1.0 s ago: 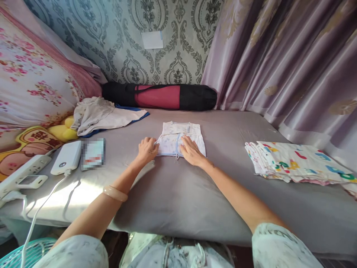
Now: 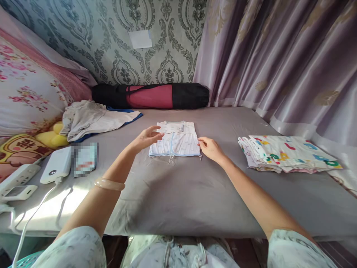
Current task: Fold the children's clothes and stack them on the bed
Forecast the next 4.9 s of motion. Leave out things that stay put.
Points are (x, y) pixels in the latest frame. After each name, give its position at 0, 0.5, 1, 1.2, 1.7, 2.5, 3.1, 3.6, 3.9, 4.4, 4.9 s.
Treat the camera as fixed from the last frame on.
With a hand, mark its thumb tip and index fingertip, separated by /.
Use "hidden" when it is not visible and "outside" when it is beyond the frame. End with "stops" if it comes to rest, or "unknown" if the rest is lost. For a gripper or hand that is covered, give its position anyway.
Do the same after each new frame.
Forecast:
left hand: (163, 135)/(161, 130) (158, 154)/(157, 153) unknown
right hand: (200, 143)/(196, 141) (196, 155)/(193, 153) (202, 154)/(193, 154) (199, 151)/(190, 149) (202, 149)/(189, 149) (197, 135)/(190, 131) (195, 131)/(190, 130) (197, 131)/(197, 130) (184, 127)/(182, 126) (179, 132)/(177, 129) (182, 129)/(176, 126)

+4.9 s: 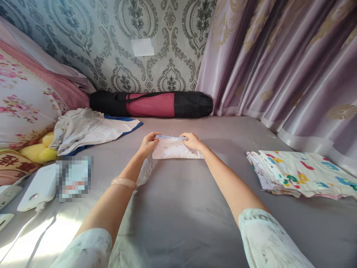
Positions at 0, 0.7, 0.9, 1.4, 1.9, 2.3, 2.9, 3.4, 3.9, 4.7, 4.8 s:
left hand: (159, 141)/(161, 135) (177, 150)/(176, 143) (176, 149)/(175, 142) (172, 148)/(171, 142) (174, 147)/(171, 141) (176, 149)/(173, 142) (166, 149)/(162, 141) (165, 148)/(162, 141) (169, 148)/(167, 142) (178, 150)/(176, 143) unknown
right hand: (185, 141)/(178, 138) (180, 149)/(179, 143) (180, 149)/(179, 142) (176, 150)/(173, 143) (177, 149)/(175, 141) (180, 149)/(179, 142) (189, 147)/(191, 140) (193, 147)/(194, 140) (188, 148)/(188, 141) (181, 148)/(180, 141) (181, 148)/(181, 141)

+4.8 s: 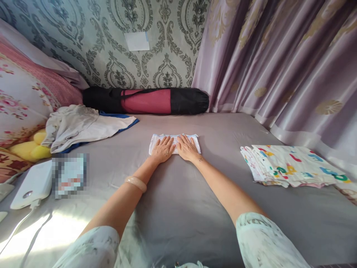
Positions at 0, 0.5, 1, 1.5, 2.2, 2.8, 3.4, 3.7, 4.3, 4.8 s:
right hand: (178, 143)/(177, 137) (171, 142)/(171, 135) (169, 144)/(170, 137) (160, 143)/(162, 136) (150, 142)/(152, 135) (151, 141)/(153, 134) (165, 143)/(165, 137) (169, 142)/(169, 134) (171, 143)/(172, 136) (183, 142)/(185, 135)

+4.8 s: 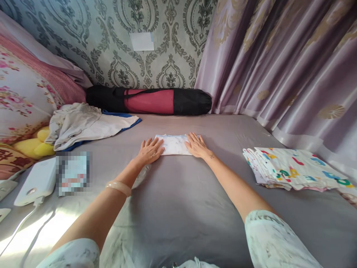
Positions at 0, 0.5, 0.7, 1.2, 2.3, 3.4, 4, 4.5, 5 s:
white baby garment with blue trim: (177, 145) (177, 145) (178, 145) (177, 146) (177, 130) (176, 149) stops
left hand: (163, 148)/(163, 141) (163, 139)/(164, 139) (163, 138)/(164, 138) (162, 140)/(162, 138) (157, 126)/(159, 123) (158, 154)/(161, 156) (174, 146)/(174, 140) (172, 146)/(169, 139) (166, 146)/(164, 140)
right hand: (186, 143)/(187, 135) (190, 141)/(186, 137) (191, 139)/(186, 138) (192, 141)/(190, 138) (200, 128)/(195, 126) (201, 158)/(192, 156) (177, 147)/(175, 140) (180, 146)/(183, 139) (187, 146)/(189, 139)

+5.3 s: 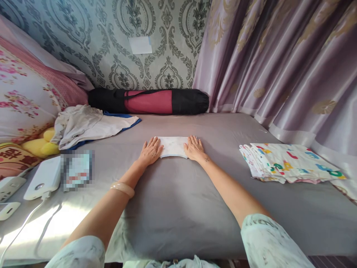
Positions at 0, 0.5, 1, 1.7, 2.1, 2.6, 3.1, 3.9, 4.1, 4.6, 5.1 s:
left hand: (162, 146)/(161, 140) (161, 147)/(160, 140) (161, 147)/(161, 141) (159, 147)/(160, 140) (155, 144)/(157, 138) (145, 140)/(147, 137) (139, 138)/(142, 139) (141, 138)/(142, 139) stops
right hand: (185, 143)/(189, 137) (184, 143)/(187, 137) (174, 145)/(175, 138) (166, 145)/(167, 138) (163, 143)/(164, 136) (158, 144)/(161, 137) (151, 145)/(153, 138) (162, 144)/(163, 138) (163, 143)/(164, 137) (172, 143)/(173, 137) (183, 142)/(184, 136)

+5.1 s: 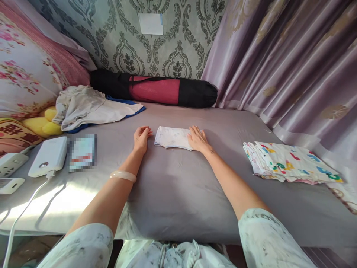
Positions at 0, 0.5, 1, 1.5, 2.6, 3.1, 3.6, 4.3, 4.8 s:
white baby garment with blue trim: (178, 138) (178, 138) (178, 138) (180, 138) (180, 138) (185, 138) (223, 143) (297, 155) (313, 160)
left hand: (148, 128)/(148, 128) (153, 128)/(152, 128) (172, 145)/(168, 134) (161, 130)/(156, 130) (163, 135)/(158, 135) (168, 131)/(162, 131) (204, 131)/(195, 130) (268, 141)/(259, 140) (283, 148)/(274, 147)
right hand: (188, 135)/(189, 129) (188, 136)/(189, 131) (181, 143)/(188, 131) (204, 133)/(202, 131) (198, 138)/(200, 141) (201, 135)/(207, 138) (238, 137)/(252, 141) (319, 151)/(320, 151) (339, 155)/(337, 155)

